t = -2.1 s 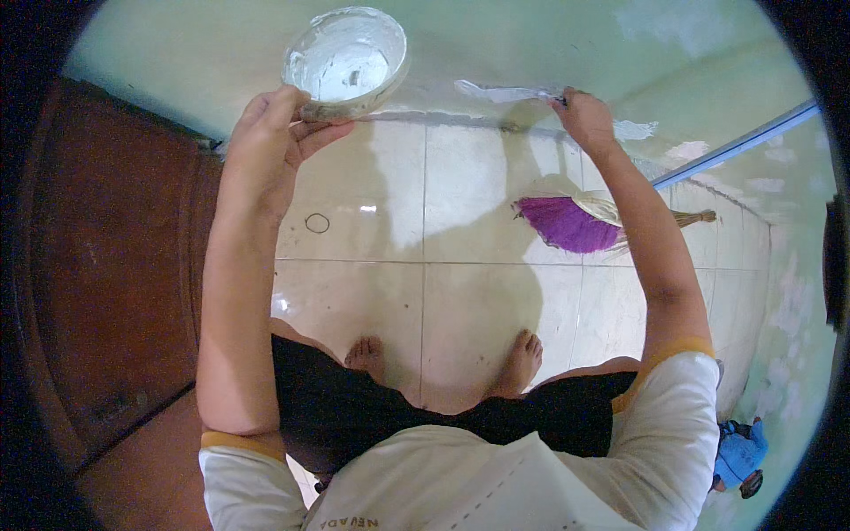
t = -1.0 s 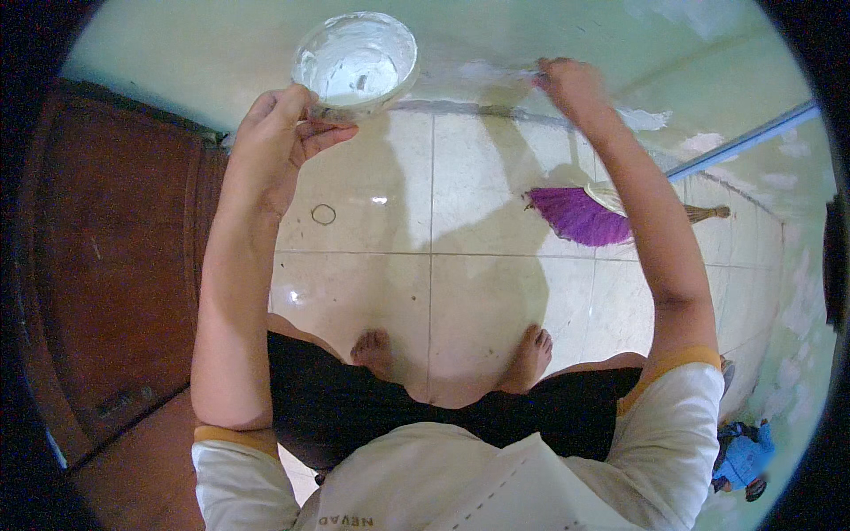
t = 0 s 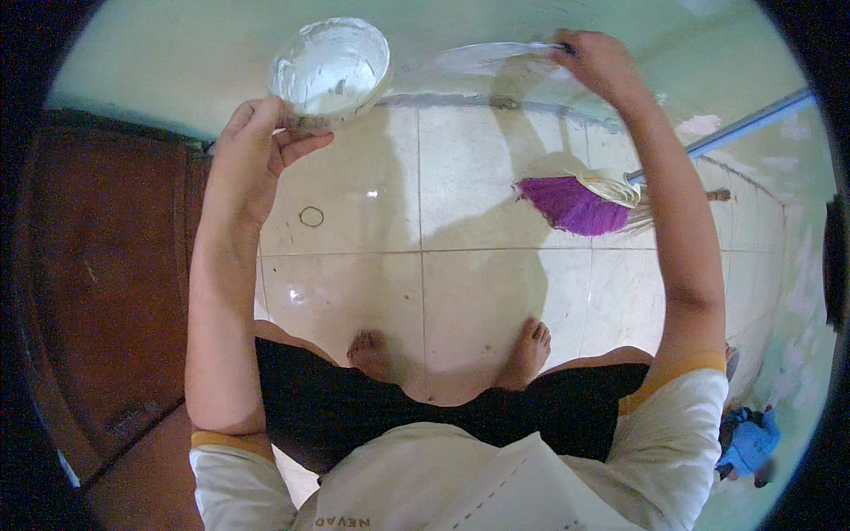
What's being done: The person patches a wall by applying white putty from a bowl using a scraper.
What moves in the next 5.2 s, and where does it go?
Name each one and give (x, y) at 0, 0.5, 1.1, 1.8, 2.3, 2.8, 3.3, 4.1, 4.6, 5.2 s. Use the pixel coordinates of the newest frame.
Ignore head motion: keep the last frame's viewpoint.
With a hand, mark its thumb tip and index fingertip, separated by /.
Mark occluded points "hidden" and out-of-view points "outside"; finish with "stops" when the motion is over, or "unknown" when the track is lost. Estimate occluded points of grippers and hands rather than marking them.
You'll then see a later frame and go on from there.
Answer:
putty scraper with dark handle: (521, 48) (531, 61) (527, 68) (546, 65) (580, 89) (544, 71) (560, 55) (557, 70) (586, 76) (510, 73)
right hand: (551, 53)/(562, 47) (551, 67)/(567, 63) (546, 74)/(563, 67) (562, 67)/(582, 65) (600, 82)/(615, 82) (566, 71)/(575, 60) (596, 61)/(609, 51) (583, 71)/(587, 58) (613, 73)/(614, 61) (536, 73)/(541, 60)

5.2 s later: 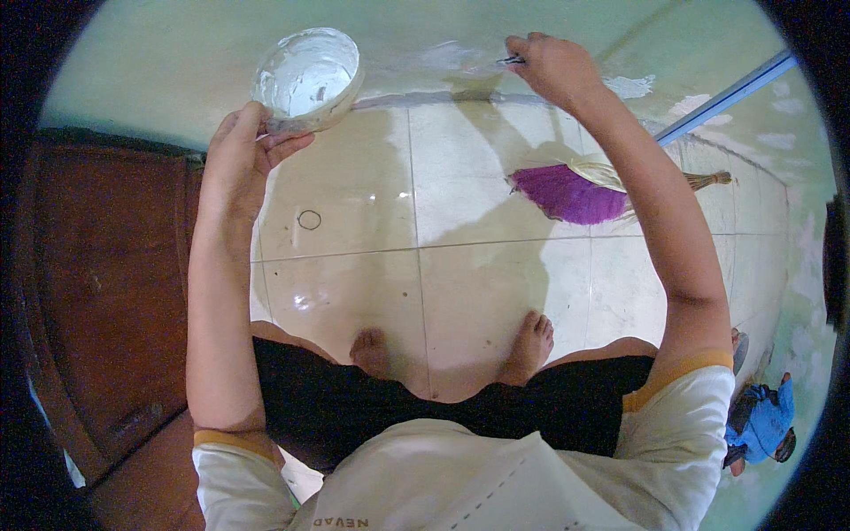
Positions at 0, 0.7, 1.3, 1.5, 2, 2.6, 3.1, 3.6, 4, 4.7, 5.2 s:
plastic putty bowl: (307, 80) (307, 79) (305, 80) (302, 83) (308, 87) (331, 90) (331, 70) (319, 39) (335, 36) (335, 41) (331, 48)
putty scraper with dark handle: (491, 64) (485, 23) (509, 56) (516, 37) (535, 38) (528, 15) (415, 49) (387, 35) (377, 36) (370, 54) (391, 54)
left hand: (263, 108)/(279, 108) (267, 101)/(283, 105) (259, 98)/(278, 99) (258, 100)/(273, 100) (263, 98)/(278, 101) (280, 102)/(280, 102) (282, 104)/(279, 97) (300, 94)/(282, 89) (313, 93)/(289, 85) stops
right hand: (517, 62)/(521, 48) (513, 23)/(521, 14) (531, 56)/(534, 43) (537, 41)/(540, 26) (555, 40)/(561, 30) (574, 22)/(583, 22) (476, 52)/(479, 40) (450, 58)/(442, 37) (433, 63)/(427, 41) (419, 59)/(415, 46) (461, 53)/(439, 59)

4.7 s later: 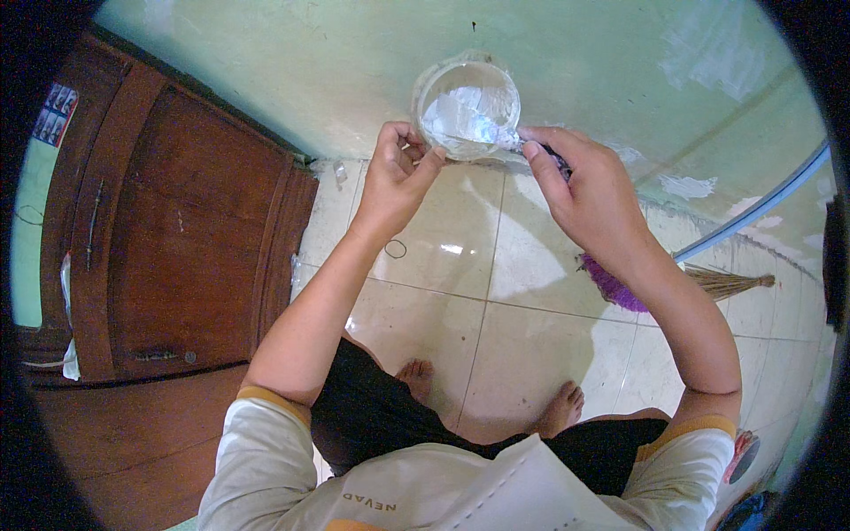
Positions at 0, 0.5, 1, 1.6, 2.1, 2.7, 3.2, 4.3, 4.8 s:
plastic putty bowl: (467, 110) (461, 113) (391, 104) (358, 102) (360, 111) (364, 113) (362, 113) (373, 114) (370, 115)
putty scraper with dark handle: (499, 135) (509, 134) (591, 120) (545, 152) (567, 141) (547, 149) (540, 143) (557, 151) (566, 122)
left hand: (443, 150)/(423, 137) (436, 145)/(422, 139) (368, 126)/(380, 126) (342, 119)/(355, 117) (344, 126)/(358, 122) (347, 129)/(359, 126) (339, 128)/(353, 125) (353, 131)/(367, 128) (352, 133)/(364, 132)
right hand: (535, 151)/(532, 136) (563, 147)/(545, 147) (627, 138)/(619, 145) (561, 157)/(573, 166) (571, 136)/(582, 143) (557, 146)/(565, 143) (550, 137)/(558, 136) (567, 145)/(575, 147) (583, 119)/(590, 126)

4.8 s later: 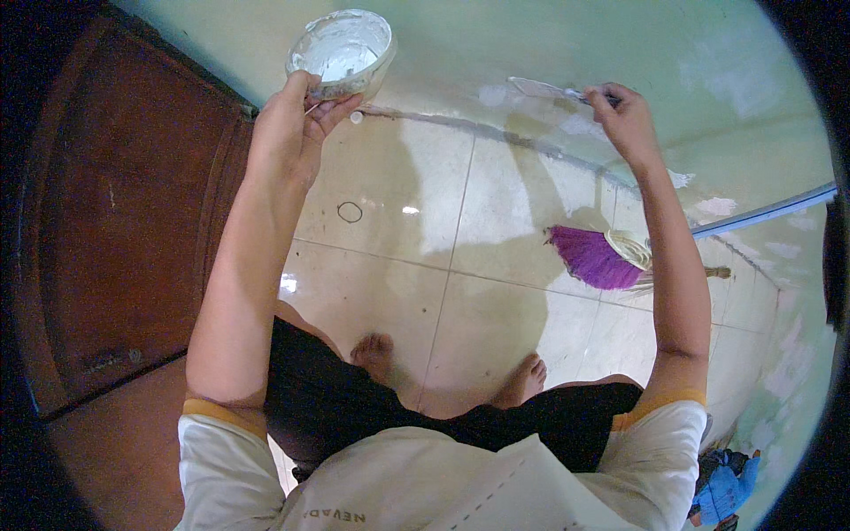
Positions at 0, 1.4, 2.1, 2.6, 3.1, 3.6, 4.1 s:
plastic putty bowl: (341, 56) (337, 61) (352, 61) (357, 59) (353, 66) (363, 62) (357, 68)
putty scraper with dark handle: (564, 93) (566, 117) (555, 120) (543, 99) (561, 125) (541, 118) (574, 106)
left hand: (318, 76)/(331, 76) (308, 79)/(320, 78) (314, 80)/(328, 78) (320, 89)/(336, 86) stops
right hand: (586, 94)/(589, 102) (583, 110)/(585, 117) (589, 131)/(578, 117) (584, 119)/(573, 99) (600, 147)/(595, 133) (552, 127)/(557, 124) (587, 109)/(592, 102)

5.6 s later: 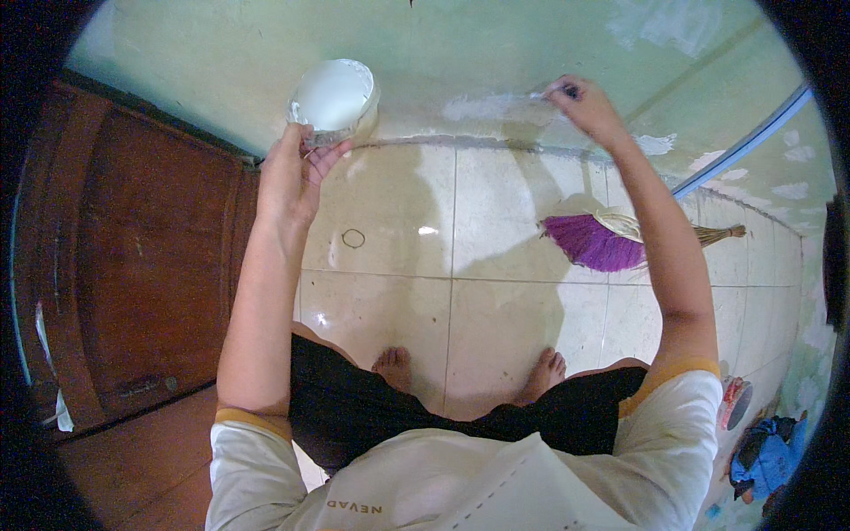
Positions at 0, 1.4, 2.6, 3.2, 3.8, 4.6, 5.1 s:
plastic putty bowl: (333, 101) (337, 100) (340, 102) (340, 105) (339, 104) (336, 118) (399, 248)
putty scraper with dark handle: (535, 96) (552, 100) (549, 122) (550, 112) (558, 111) (541, 135) (515, 150)
left hand: (306, 125)/(318, 122) (309, 125)/(321, 121) (309, 124)/(323, 122) (309, 126)/(323, 123) (309, 128)/(323, 122) (293, 132)/(308, 134) (376, 271)/(373, 266)
right hand: (551, 94)/(556, 92) (565, 98)/(568, 96) (558, 125)/(564, 121) (564, 110)/(574, 107) (574, 107)/(582, 105) (553, 133)/(559, 135) (532, 159)/(532, 155)

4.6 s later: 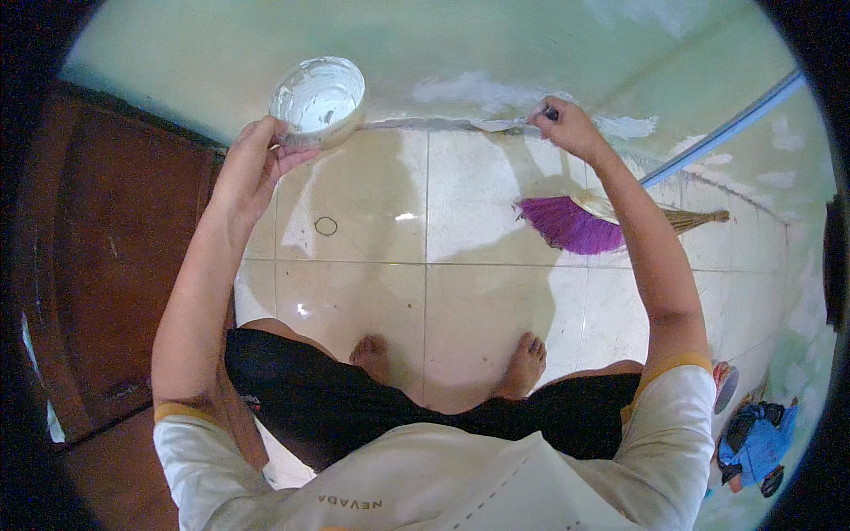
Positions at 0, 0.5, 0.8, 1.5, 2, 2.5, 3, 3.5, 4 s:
plastic putty bowl: (319, 102) (380, 232) (386, 243) (382, 248) (386, 244) (386, 245) (382, 248) (371, 248) (372, 249)
putty scraper with dark handle: (522, 119) (496, 135) (494, 127) (507, 123) (535, 132) (528, 130) (528, 157) (499, 114) (453, 142)
left hand: (276, 117)/(291, 119) (358, 256)/(355, 251) (365, 262)/(362, 257) (362, 267)/(359, 260) (366, 265)/(364, 260) (369, 266)/(363, 262) (365, 270)/(360, 266) (355, 271)/(349, 267) (355, 273)/(352, 269)
right hand: (534, 118)/(541, 120) (514, 144)/(514, 140) (509, 133)/(512, 131) (520, 130)/(539, 136) (553, 140)/(569, 144) (542, 140)/(558, 145) (521, 163)/(522, 173) (457, 120)/(472, 111) (424, 151)/(446, 150)

